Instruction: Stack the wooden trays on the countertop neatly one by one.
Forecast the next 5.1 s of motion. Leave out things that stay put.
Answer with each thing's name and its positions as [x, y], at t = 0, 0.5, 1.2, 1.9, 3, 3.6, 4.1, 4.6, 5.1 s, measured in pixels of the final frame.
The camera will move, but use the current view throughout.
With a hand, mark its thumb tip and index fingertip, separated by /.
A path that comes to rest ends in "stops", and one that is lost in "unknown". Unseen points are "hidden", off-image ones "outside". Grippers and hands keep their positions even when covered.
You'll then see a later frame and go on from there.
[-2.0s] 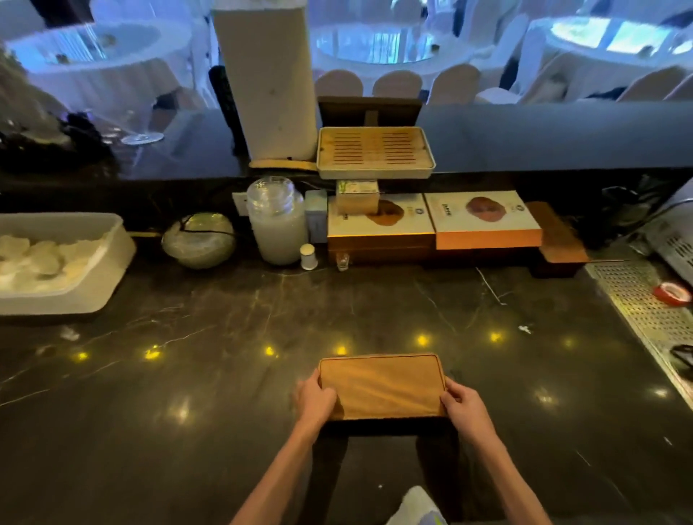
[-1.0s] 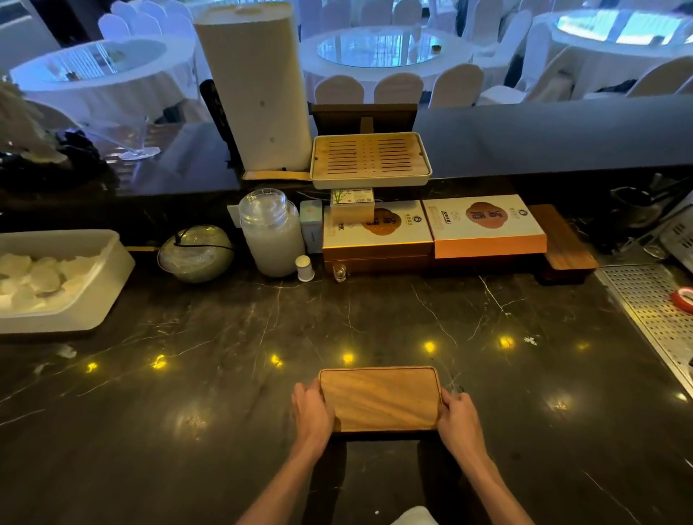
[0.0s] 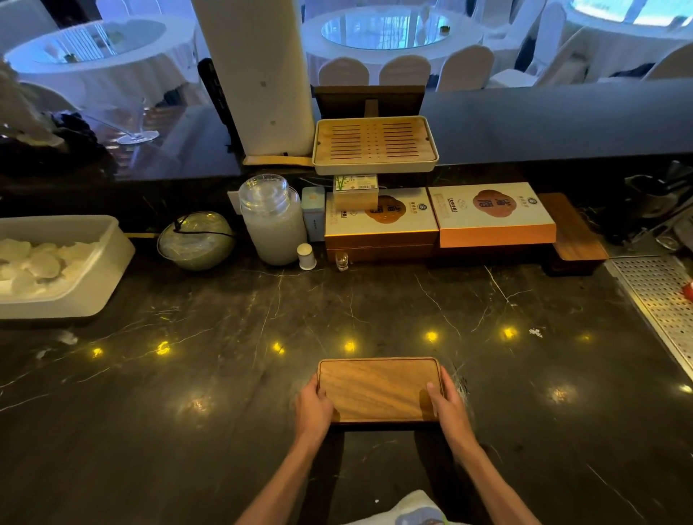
stack of wooden trays: [380, 390] [381, 391] [381, 392] [378, 391] [379, 391] [380, 390] [381, 390] [381, 376] [371, 321]
left hand: [328, 391]/[328, 375] [328, 385]/[318, 368] [331, 384]/[332, 370] [360, 414]/[351, 347] [347, 435]/[363, 363] [328, 396]/[316, 375] [332, 396]/[318, 372] [329, 392]/[321, 366] [325, 332]/[316, 313]
right hand: [428, 384]/[438, 366] [441, 375]/[447, 363] [439, 372]/[442, 360] [403, 410]/[408, 343] [419, 429]/[393, 359] [443, 387]/[446, 370] [440, 390]/[442, 370] [436, 383]/[439, 366] [417, 327]/[425, 312]

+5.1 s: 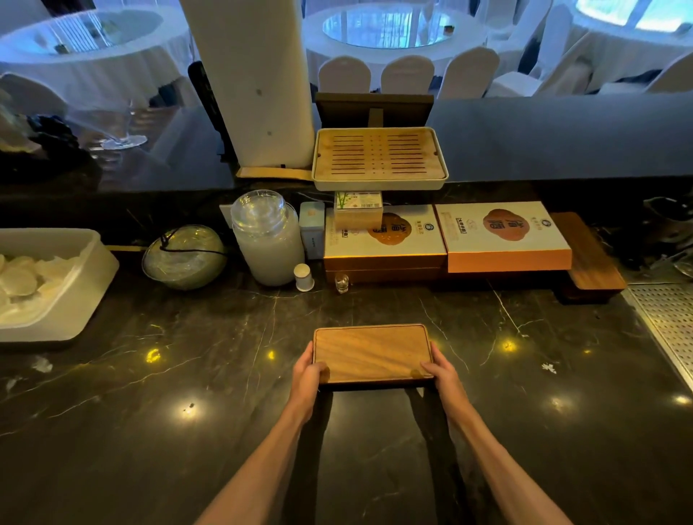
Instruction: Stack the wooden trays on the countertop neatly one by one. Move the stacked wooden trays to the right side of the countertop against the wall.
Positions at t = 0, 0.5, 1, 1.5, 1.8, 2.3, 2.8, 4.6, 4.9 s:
stack of wooden trays: [374, 354] [372, 351] [389, 393] [468, 399] [585, 516] outside outside [596, 239] [595, 240]
left hand: [323, 367]/[313, 343] [326, 363]/[311, 340] [335, 380]/[321, 352] [449, 372]/[406, 373] [569, 484]/[548, 467] outside outside [603, 261]/[599, 264] [635, 277]/[600, 263]
right hand: [423, 363]/[431, 344] [419, 361]/[430, 341] [435, 409]/[440, 383] [500, 459]/[555, 418] outside/[593, 522] outside outside [606, 226]/[586, 227] [616, 243]/[590, 252]

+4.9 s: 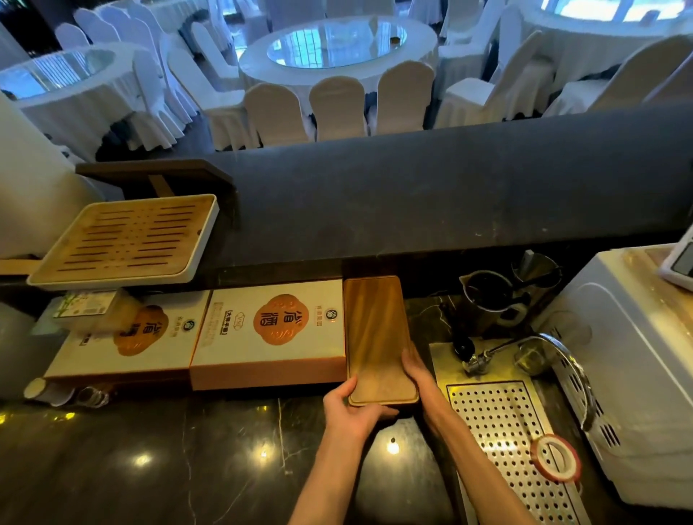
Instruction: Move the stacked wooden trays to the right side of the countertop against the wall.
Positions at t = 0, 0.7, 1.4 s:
left hand: [395, 408]/[372, 377] [362, 372]/[363, 376] [360, 369]/[364, 370]
right hand: [399, 348]/[401, 343] [390, 381]/[399, 371] [388, 379]/[394, 369]

